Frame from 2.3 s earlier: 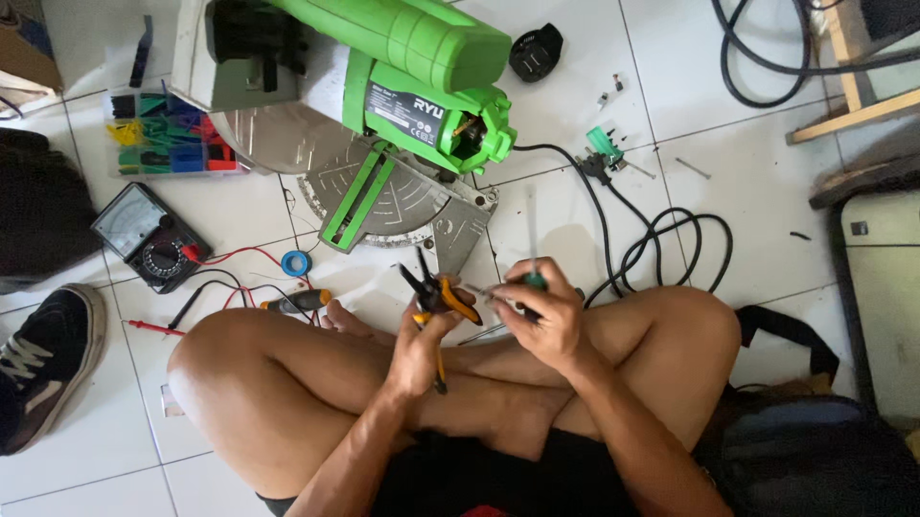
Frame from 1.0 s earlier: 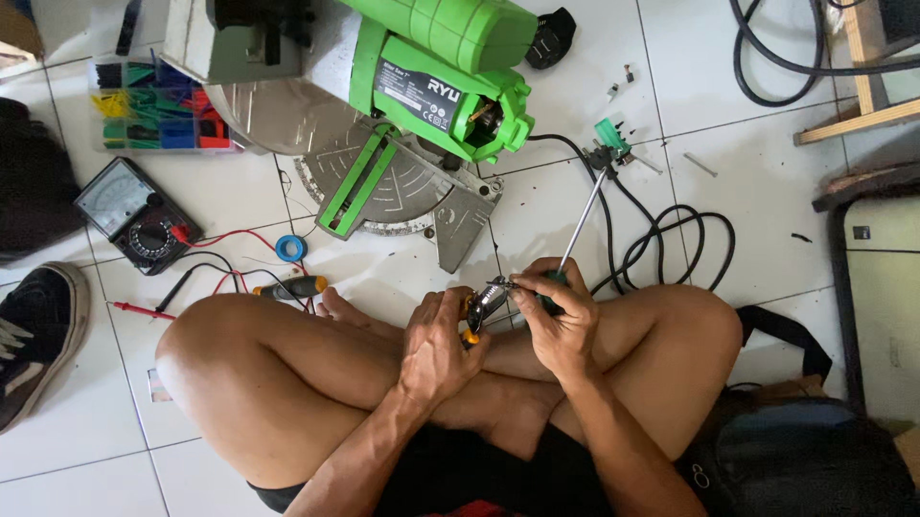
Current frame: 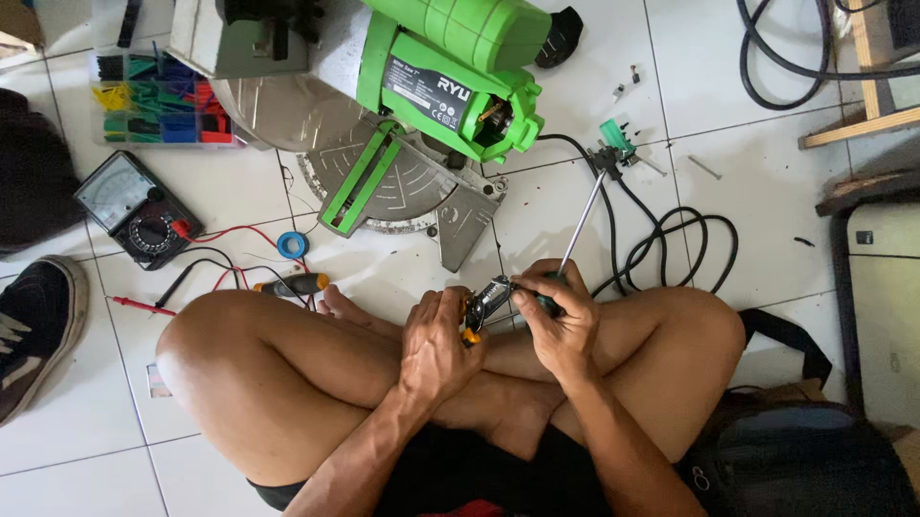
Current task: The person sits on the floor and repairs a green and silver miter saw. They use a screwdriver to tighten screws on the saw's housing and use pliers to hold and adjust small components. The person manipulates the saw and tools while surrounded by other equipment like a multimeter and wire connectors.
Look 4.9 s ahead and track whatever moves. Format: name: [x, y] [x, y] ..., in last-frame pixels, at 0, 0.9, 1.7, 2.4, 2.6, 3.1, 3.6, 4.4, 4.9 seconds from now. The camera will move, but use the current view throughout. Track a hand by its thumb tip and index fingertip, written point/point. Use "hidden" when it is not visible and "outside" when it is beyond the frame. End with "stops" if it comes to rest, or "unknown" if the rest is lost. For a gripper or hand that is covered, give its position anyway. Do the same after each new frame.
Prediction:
orange and black pliers: [479, 306] [451, 303] [450, 307] [451, 309] stops
long green-handled screwdriver: [559, 274] [611, 337] [600, 325] [603, 323] stops
small metal plug pin with screw: [503, 281] [463, 261] [461, 265] [464, 268] [464, 267] [466, 269] [464, 266] [470, 271] [472, 271]
left hand: [483, 330]/[469, 298] [457, 325]/[463, 314] [454, 331]/[461, 318] stops
right hand: [515, 287]/[516, 277] [597, 350]/[622, 319] [594, 328]/[605, 320] [596, 327]/[608, 318] [596, 325]/[606, 320] [616, 325]/[613, 326] [614, 329]/[607, 328] [622, 333]/[613, 330] [609, 331]/[609, 331]

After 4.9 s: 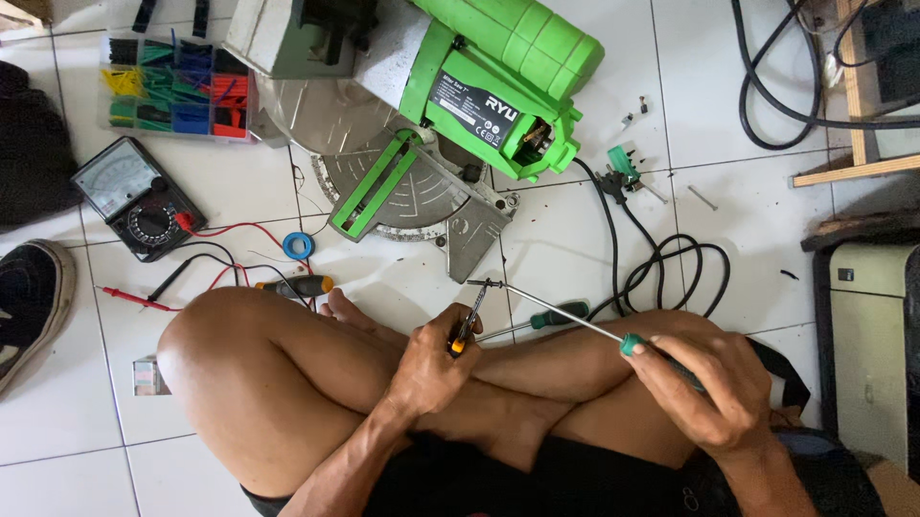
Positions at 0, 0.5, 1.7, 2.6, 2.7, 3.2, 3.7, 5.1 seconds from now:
orange and black pliers: [469, 323] [470, 325] [491, 342] [493, 346] [491, 346] [473, 325] stops
long green-handled screwdriver: [630, 343] [639, 344] [554, 279] [552, 286] [554, 286] [627, 353] [623, 358] [618, 362]
small metal plug pin with screw: [487, 283] [489, 286] [514, 303] [517, 304] [514, 304] [488, 282] stops
left hand: [468, 347]/[476, 334] [467, 351]/[476, 338] [491, 372]/[491, 373] [500, 384]/[502, 394] [499, 382]/[499, 387] [473, 356]/[477, 356] [475, 358]/[481, 355] [482, 352]/[474, 357]
right hand: [630, 350]/[632, 350] [652, 350]/[642, 350] [514, 327]/[523, 287] [524, 322]/[516, 296] [524, 323]/[522, 291] [613, 362]/[636, 347] [612, 365]/[631, 351] [607, 379]/[640, 361]

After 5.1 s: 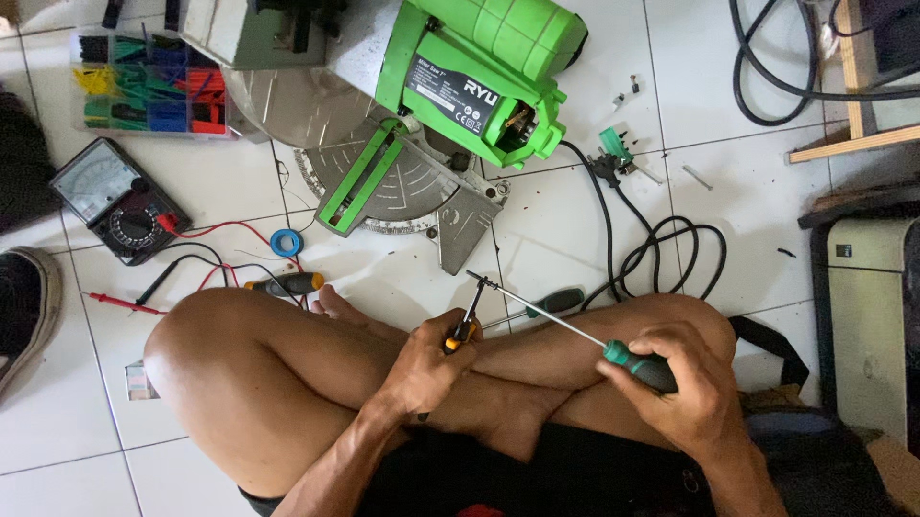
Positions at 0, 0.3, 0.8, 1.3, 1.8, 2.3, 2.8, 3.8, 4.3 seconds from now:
orange and black pliers: [466, 323] [468, 324] [470, 324] [471, 324] [471, 327] [471, 327] [472, 329] [468, 325] [402, 250]
long green-handled screwdriver: [614, 350] [618, 346] [621, 350] [623, 346] [623, 344] [624, 344] [626, 343] [630, 338] [568, 278]
small metal plug pin with screw: [482, 279] [485, 281] [486, 282] [488, 283] [489, 283] [488, 284] [490, 285] [488, 277] [434, 195]
left hand: [476, 345]/[468, 350] [476, 347]/[471, 350] [480, 347]/[473, 350] [472, 351]/[472, 351] [475, 351]/[476, 351] [472, 352]/[473, 352] [475, 352]/[477, 351] [467, 349]/[474, 341] [402, 274]/[409, 269]
right hand: [602, 368]/[636, 349] [627, 347]/[632, 339] [599, 375]/[635, 334] [607, 360]/[637, 340] [629, 346]/[641, 348] [611, 358]/[643, 338] [634, 342]/[660, 361] [636, 336]/[642, 341] [555, 293]/[586, 277]

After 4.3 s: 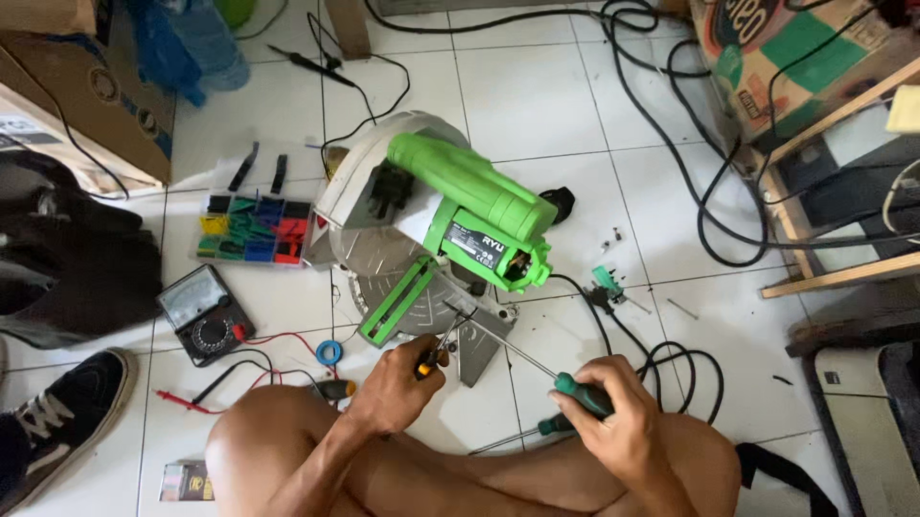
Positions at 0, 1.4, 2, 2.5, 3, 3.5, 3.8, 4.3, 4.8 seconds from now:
orange and black pliers: [433, 355] [427, 337] [424, 337] [426, 335] [425, 336] [430, 341] stops
long green-handled screwdriver: [565, 382] [555, 351] [551, 348] [550, 352] [551, 349] [552, 357] [553, 355] stops
small metal plug pin with screw: [460, 313] [448, 291] [445, 290] [443, 290] [443, 290] [451, 297] stops
left hand: [432, 374]/[438, 371] [429, 357]/[438, 353] [428, 354]/[436, 354] [429, 357]/[437, 354] [427, 359]/[431, 355] [432, 360]/[440, 357] stops
right hand: [556, 395]/[579, 381] [556, 364]/[566, 348] [544, 364]/[568, 349] [559, 351]/[554, 352] [542, 364]/[566, 347] [564, 352]/[559, 353] [562, 353]/[562, 360] [546, 378]/[571, 340] [551, 366]/[576, 352]

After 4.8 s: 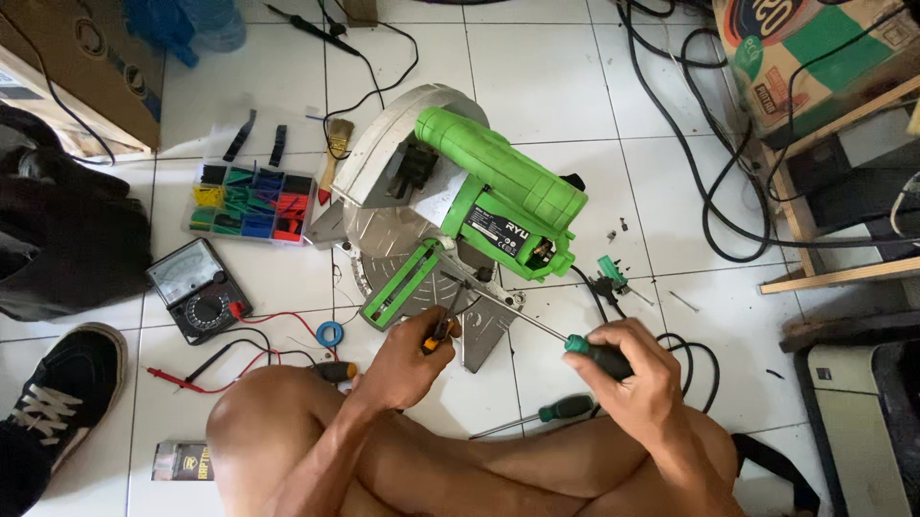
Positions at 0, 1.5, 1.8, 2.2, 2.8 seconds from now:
orange and black pliers: [441, 329] [439, 327] [440, 327] [442, 333] [483, 383]
long green-handled screwdriver: [575, 343] [569, 340] [570, 343] [579, 369] [542, 361]
small metal plug pin with screw: [464, 283] [462, 282] [463, 282] [468, 289] [518, 354]
left hand: [444, 348]/[452, 342] [443, 343]/[451, 341] [444, 345]/[452, 341] [446, 349]/[457, 345] [481, 404]/[486, 397]
right hand: [568, 357]/[594, 344] [577, 349]/[585, 338] [564, 358]/[585, 340] [557, 381]/[573, 372] [524, 359]/[528, 345]

